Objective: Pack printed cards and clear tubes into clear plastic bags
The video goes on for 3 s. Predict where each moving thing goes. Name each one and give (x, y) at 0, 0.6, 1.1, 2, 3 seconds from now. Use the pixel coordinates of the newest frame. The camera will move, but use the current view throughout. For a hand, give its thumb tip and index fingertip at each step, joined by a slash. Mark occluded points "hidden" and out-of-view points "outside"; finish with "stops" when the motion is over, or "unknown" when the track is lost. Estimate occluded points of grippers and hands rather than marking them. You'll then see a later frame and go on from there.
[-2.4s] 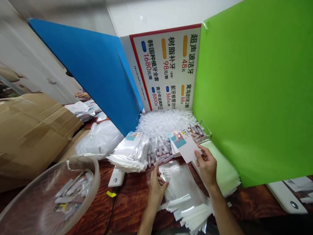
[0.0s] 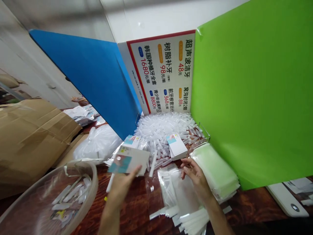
white and teal printed card: (129, 161) (127, 146) stops
clear plastic bag: (131, 161) (127, 150) stops
white and teal printed card: (177, 145) (176, 145) (175, 151) (186, 194) (171, 173)
clear plastic bag: hidden (156, 193) (157, 190) (166, 182) (165, 175)
left hand: (142, 164)/(133, 155) (129, 146)/(129, 148) (169, 177)/(166, 174) (155, 176)/(158, 171) (159, 176)/(161, 174)
right hand: (185, 167)/(183, 161) (180, 150)/(184, 148) (190, 152)/(189, 150) (191, 176)/(188, 178) (187, 170)/(185, 166)

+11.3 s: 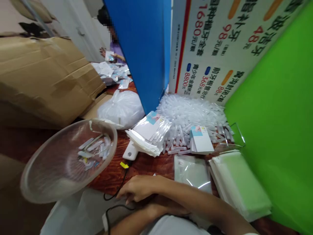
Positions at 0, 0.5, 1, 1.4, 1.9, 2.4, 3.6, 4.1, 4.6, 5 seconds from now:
clear plastic bag: hidden (140, 187) (163, 174) (195, 174) (194, 176) hidden hidden hidden hidden hidden
white and teal printed card: (201, 138) (201, 138) (201, 138) (201, 138) (201, 139) (202, 169) (187, 169) (193, 193) (187, 181) (197, 179)
clear plastic bag: hidden hidden hidden hidden (171, 168) (177, 151) (178, 158) (181, 170) (177, 167) (175, 160)
right hand: (130, 200)/(119, 203) (151, 183)/(153, 184) (179, 166)/(179, 166) (206, 169)/(204, 173) (208, 146)/(211, 146) (216, 161)/(211, 159) (206, 163)/(200, 165) (196, 182)/(192, 184) (202, 177)/(197, 177) (213, 168)/(209, 170)

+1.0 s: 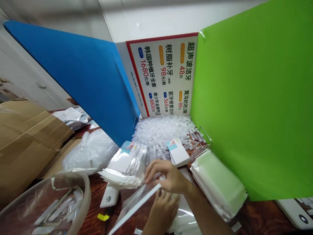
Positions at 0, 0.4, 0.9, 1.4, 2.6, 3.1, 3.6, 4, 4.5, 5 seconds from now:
clear plastic bag: (137, 202) (176, 187) (176, 190) hidden hidden hidden hidden hidden hidden hidden
white and teal printed card: (178, 151) (178, 151) (177, 151) (180, 179) (168, 187) (175, 209) (168, 199) (178, 193) (158, 176) (124, 154)
clear plastic bag: hidden hidden (154, 193) (154, 173) (158, 179) (162, 190) (159, 189) (154, 183) (160, 177) (124, 158)
right hand: (146, 186)/(146, 186) (181, 178)/(179, 183) (183, 155)/(187, 154) (187, 166)/(184, 167) (179, 172)/(178, 176) (174, 196)/(172, 200) (178, 188)/(175, 191) (186, 174)/(185, 178) (175, 174)/(174, 169) (185, 157)/(184, 154)

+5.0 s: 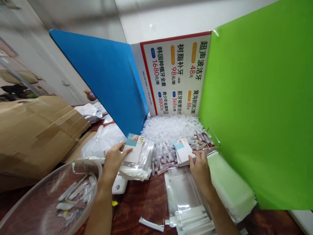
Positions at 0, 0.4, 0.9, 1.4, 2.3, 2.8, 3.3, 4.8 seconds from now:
white and teal printed card: (183, 150) (184, 150) (186, 157) (187, 192) (164, 167) (134, 149) stops
clear plastic bag: (153, 206) (153, 206) (151, 209) (162, 179) (167, 170) (133, 152) stops
white and teal printed card: hidden hidden hidden (185, 150) (185, 150) (183, 151) (185, 150) (166, 174)
clear plastic bag: hidden hidden hidden hidden hidden (178, 195) (178, 193) (168, 175)
left hand: (131, 147)/(127, 144) (156, 179)/(154, 177) (149, 205)/(146, 207) (162, 176)/(157, 166) (170, 175)/(164, 168) (130, 149)/(129, 147) (175, 190)/(169, 177) (161, 174)/(159, 169)
right hand: (191, 156)/(190, 154) (190, 156)/(193, 154) (198, 160)/(197, 160) (196, 184)/(194, 186) (183, 172)/(184, 168) (187, 154)/(192, 153) (194, 153)/(192, 150) (182, 175)/(178, 167)

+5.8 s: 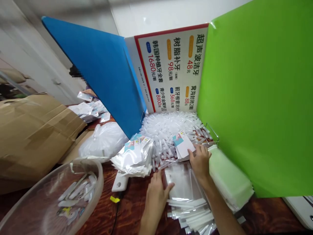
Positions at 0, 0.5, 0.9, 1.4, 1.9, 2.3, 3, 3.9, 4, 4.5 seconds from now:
white and teal printed card: (183, 145) (192, 177) (191, 192) (182, 175) (149, 155) (134, 151) stops
clear plastic bag: (175, 185) (163, 183) (167, 174) (172, 174) (151, 160) (134, 154) stops
white and teal printed card: hidden (183, 145) (183, 145) (183, 145) (183, 145) (182, 146) (192, 166) (188, 187) (184, 177) (169, 169)
clear plastic bag: hidden hidden hidden hidden hidden hidden (164, 182) (165, 175) (168, 174) (171, 171)
left hand: (169, 181)/(164, 172) (162, 176)/(163, 176) (163, 171)/(162, 170) (166, 170)/(165, 168) (152, 164)/(147, 159) (131, 149)/(129, 149) (164, 177)/(164, 176) (162, 171)/(162, 170) (163, 172)/(163, 170) (179, 177)/(178, 177)
right hand: (191, 148)/(191, 146) (198, 164)/(196, 163) (195, 176)/(192, 176) (194, 169)/(193, 167) (182, 163)/(180, 158) (185, 149)/(190, 148) (201, 157)/(199, 155) (194, 170)/(191, 170) (194, 167)/(191, 167) (186, 170)/(186, 165)

